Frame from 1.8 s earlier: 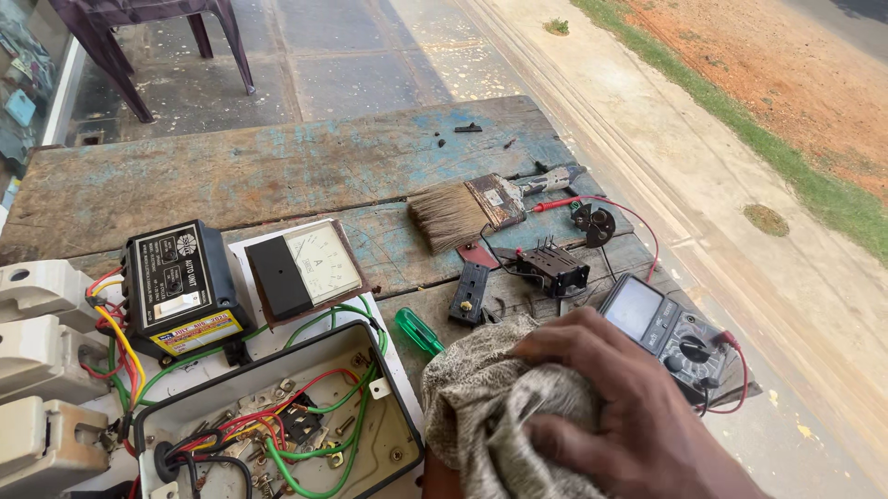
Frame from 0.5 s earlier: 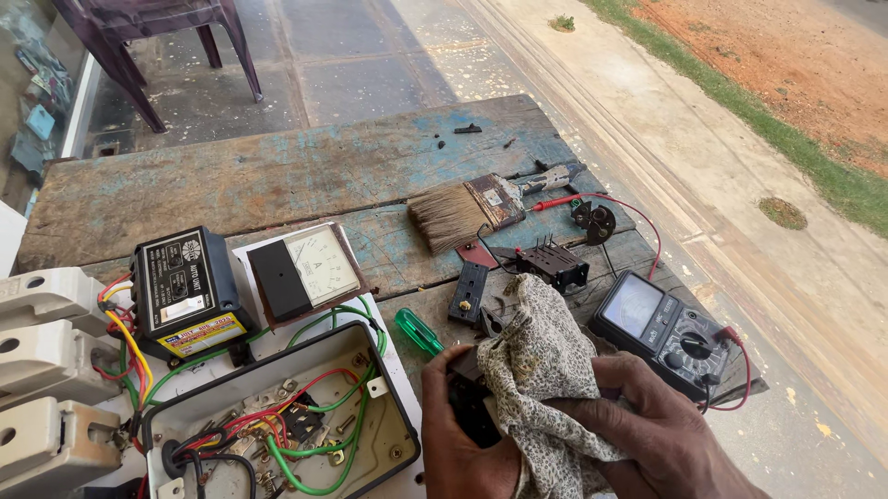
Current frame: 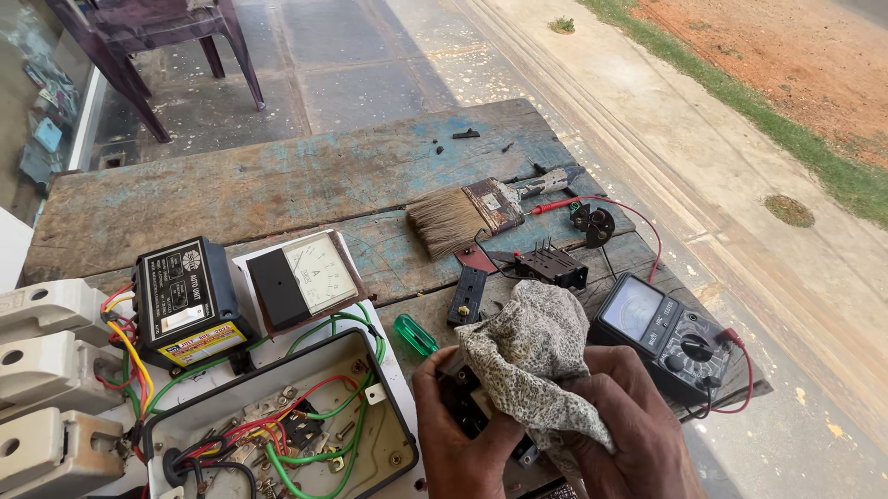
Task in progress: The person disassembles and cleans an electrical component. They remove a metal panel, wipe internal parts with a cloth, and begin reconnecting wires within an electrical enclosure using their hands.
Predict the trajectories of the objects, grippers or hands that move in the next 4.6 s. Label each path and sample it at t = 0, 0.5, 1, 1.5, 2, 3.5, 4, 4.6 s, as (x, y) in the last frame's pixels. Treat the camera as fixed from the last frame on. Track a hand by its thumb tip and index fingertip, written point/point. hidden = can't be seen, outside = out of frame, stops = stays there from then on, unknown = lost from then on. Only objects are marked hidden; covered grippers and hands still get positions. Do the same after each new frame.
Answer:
speckled grey cloth rag: (534, 360) (536, 381) (568, 368) (541, 341) (561, 340) (652, 365) (566, 398) (607, 384)
black contactor with white coil: (475, 402) (457, 371) (489, 372) (485, 364) (481, 356) (491, 368) (496, 371) (494, 375)
grey metal plate: hidden hidden hidden hidden hidden (566, 388) (561, 376) (556, 362)
left hand: (524, 385)/(464, 340) (501, 381)/(449, 338) (543, 371)/(484, 336) (522, 359)/(506, 321) (498, 342)/(474, 328) (504, 384)/(448, 335) (499, 382)/(443, 335) (480, 389)/(460, 313)
right hand: (550, 406)/(553, 373) (525, 414)/(558, 329) (579, 369)/(560, 328) (546, 378)/(545, 302) (558, 409)/(568, 342) (651, 344)/(652, 312) (570, 430)/(566, 365) (609, 332)/(590, 342)

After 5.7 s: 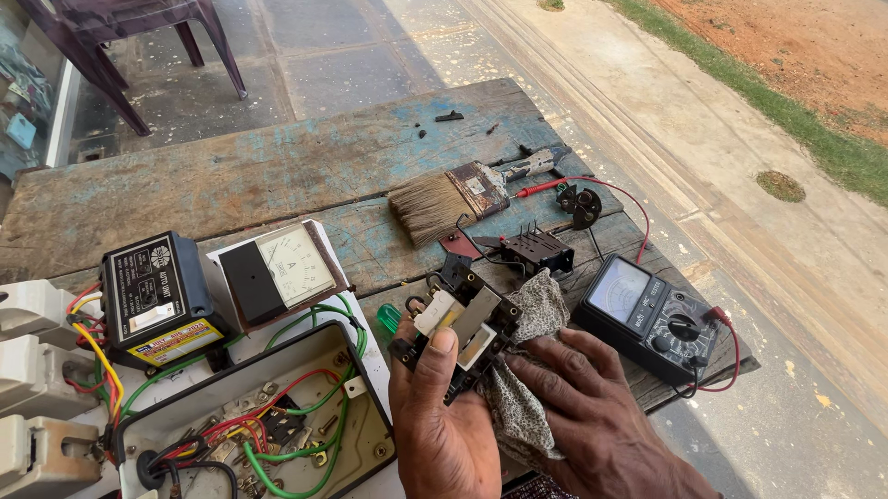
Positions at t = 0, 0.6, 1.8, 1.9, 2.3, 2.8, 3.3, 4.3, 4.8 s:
speckled grey cloth rag: (527, 363) (546, 371) (608, 368) (607, 376) (565, 383) (580, 382) (548, 409) (520, 394) (588, 411)
black contactor with white coil: (455, 330) (456, 330) (482, 366) (481, 361) (498, 375) (459, 347) (464, 352) (451, 341) (427, 340)
grey metal plate: hidden hidden (568, 390) (568, 399) (545, 369) (516, 332) (517, 323) (496, 349) (486, 362)
left hand: (440, 340)/(427, 299) (442, 341)/(434, 301) (481, 390)/(419, 321) (474, 386)/(425, 313) (490, 393)/(440, 310) (453, 367)/(400, 305) (461, 377)/(409, 310) (447, 363)/(403, 315) (424, 358)/(389, 315)
right hand: (518, 435)/(502, 378) (548, 429)/(544, 382) (590, 321)/(580, 309) (580, 333)/(567, 317) (545, 303)/(533, 292) (626, 316)/(603, 292) (545, 345)/(531, 351) (520, 435)/(513, 374) (608, 388)/(599, 350)

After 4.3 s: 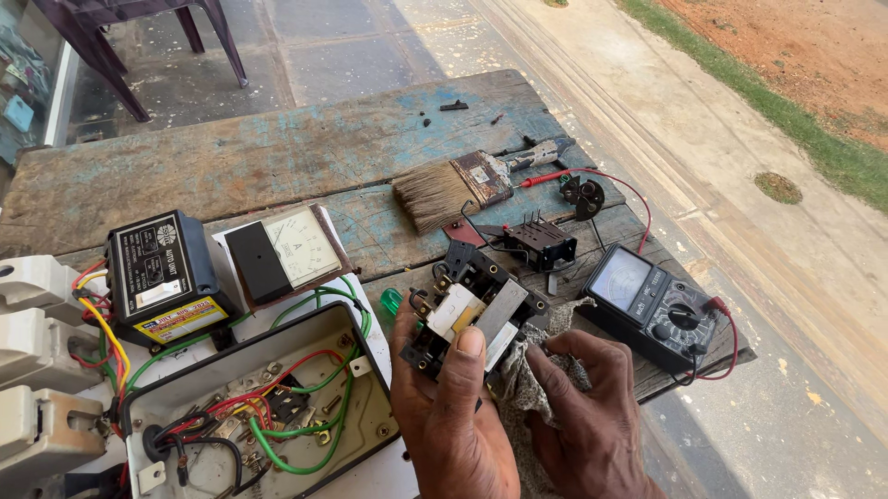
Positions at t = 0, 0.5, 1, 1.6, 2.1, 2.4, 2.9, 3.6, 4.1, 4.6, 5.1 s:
speckled grey cloth rag: (531, 377) (599, 395) (588, 154) (541, 158) (525, 227) (599, 108) (382, 273) (408, 266) stops
black contactor with white coil: (469, 319) (444, 318) (443, 341) (512, 388) (521, 408) (529, 417) (512, 433) (496, 409) (506, 401) (502, 388) (502, 403)
grey metal plate: (513, 328) (502, 341) (502, 353) hidden hidden hidden hidden (544, 379) (575, 379) (620, 379) (571, 399)
left hand: (467, 338)/(420, 293) (444, 334)/(406, 294) (444, 357)/(398, 307) (514, 397)/(446, 331) (519, 426)/(450, 349) (513, 431)/(448, 351) (502, 438)/(439, 354) (493, 438)/(435, 348) (507, 414)/(454, 339) (504, 399)/(456, 347) (516, 413)/(476, 356)
right hand: (531, 417)/(526, 356) (620, 373)/(612, 335) (619, 92)/(658, 82) (592, 160)/(584, 152) (571, 179)/(546, 183) (673, 106)/(653, 77) (407, 273)/(400, 257) (568, 299)/(548, 290) (593, 361)/(584, 385) (674, 368)/(646, 362) (608, 378)/(589, 351)

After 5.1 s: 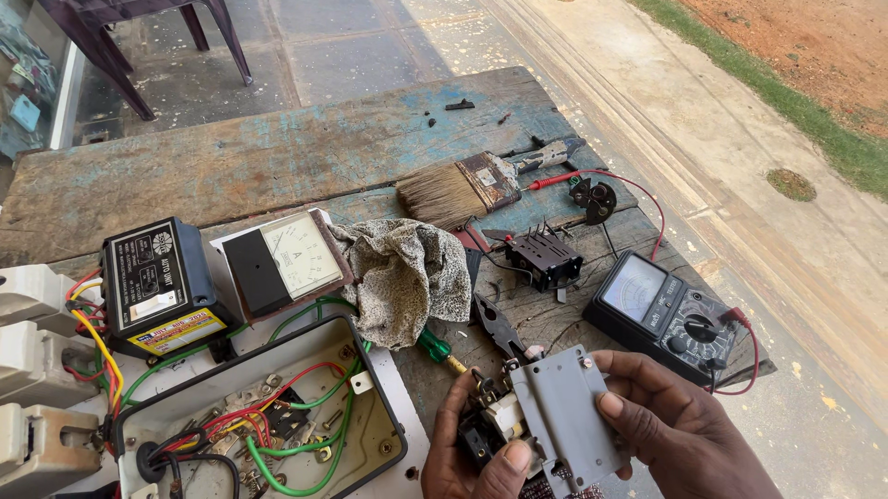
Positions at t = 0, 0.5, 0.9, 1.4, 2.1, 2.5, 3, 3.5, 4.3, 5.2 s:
black contactor with white coil: (499, 423) (511, 417) (509, 413) (515, 427) (515, 433) (501, 435) (502, 436) (489, 422) (494, 415) (493, 428)
grey metal plate: (572, 419) (620, 389) (544, 454) (550, 467) (554, 473) (553, 433) (563, 440) (560, 427) (528, 437) (520, 466)
left hand: (514, 435)/(473, 371) (503, 432)/(471, 381) (483, 435)/(481, 379) (482, 453)/(495, 384) (497, 460)/(496, 386) (505, 456)/(491, 386) (515, 463)/(492, 390) (488, 445)/(458, 381) (491, 463)/(457, 387) (495, 467)/(461, 393)
right hand: (610, 398)/(590, 368) (660, 394)/(648, 373) (551, 486)/(543, 474) outside/(550, 454) outside/(559, 462) outside/(549, 362) (568, 399)/(567, 386) (608, 415)/(601, 394) (572, 455)/(583, 404) outside/(552, 374)

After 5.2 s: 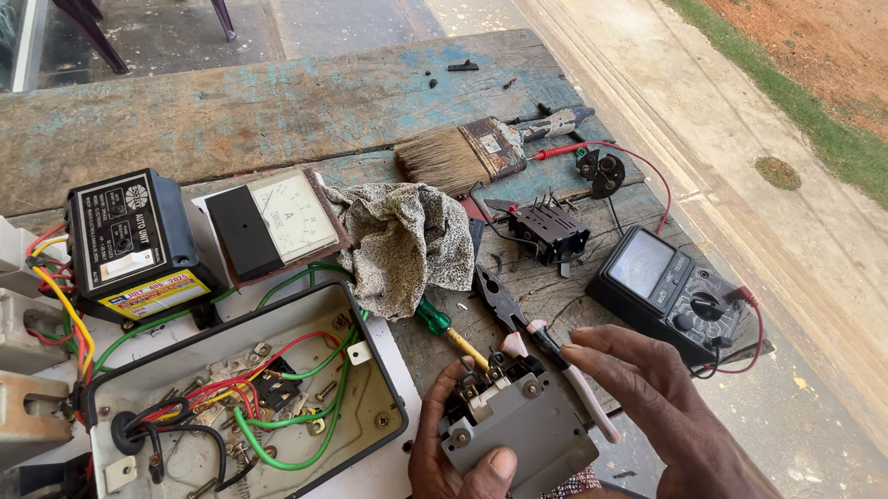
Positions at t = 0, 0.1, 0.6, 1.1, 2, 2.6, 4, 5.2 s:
black contactor with white coil: (497, 402) (501, 406) (506, 410) (509, 411) (512, 411) (517, 410) (522, 415) (516, 418)
grey metal plate: (524, 441) (526, 445) (533, 450) (534, 450) (540, 453) (542, 451) (548, 458) (541, 466)
left hand: (501, 442)/(462, 367) (501, 447)/(466, 369) (504, 449)/(473, 371) (508, 444)/(478, 368) (516, 446)/(480, 370) (521, 445)/(488, 367) (522, 444)/(490, 371) (519, 454)/(488, 375)
right hand: (561, 484)/(566, 347) (571, 497)/(548, 351) outside/(554, 387) outside/(556, 395) outside/(569, 393) outside/(579, 396) outside/(581, 387) outside/(587, 410)

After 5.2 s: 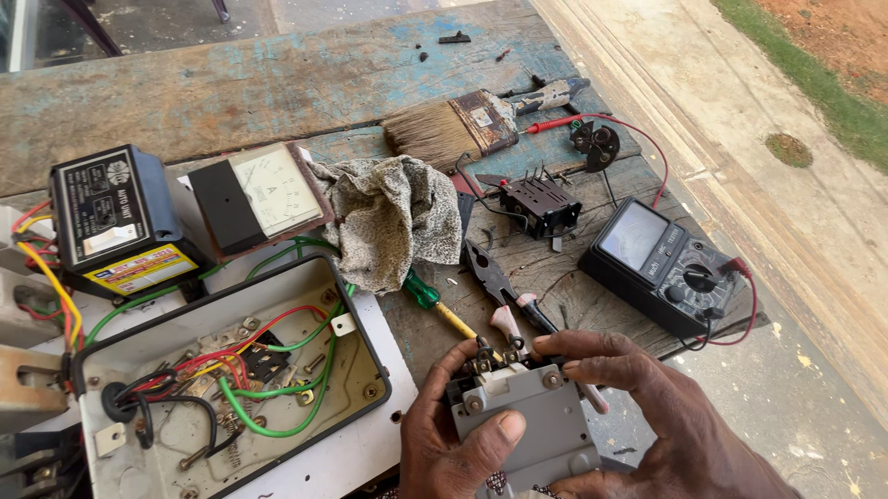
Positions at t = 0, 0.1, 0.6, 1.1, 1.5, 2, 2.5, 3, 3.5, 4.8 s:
black contactor with white coil: (508, 383) (513, 382) (356, 435) outside outside outside outside outside outside outside
grey metal plate: (531, 427) (537, 426) (377, 471) outside outside (37, 479) (31, 479) (24, 477) (13, 480) (13, 480)
left hand: (509, 415)/(482, 344) (510, 417)/(489, 344) (329, 487)/(313, 348) outside outside outside outside outside outside outside
right hand: (573, 493)/(576, 371) (588, 473)/(584, 369) (540, 397)/(509, 348) (248, 358)/(223, 344) (249, 371)/(237, 350) (277, 389)/(264, 374) (281, 417)/(225, 413) (259, 408)/(224, 396) (254, 399)/(223, 378) (258, 390)/(236, 373)

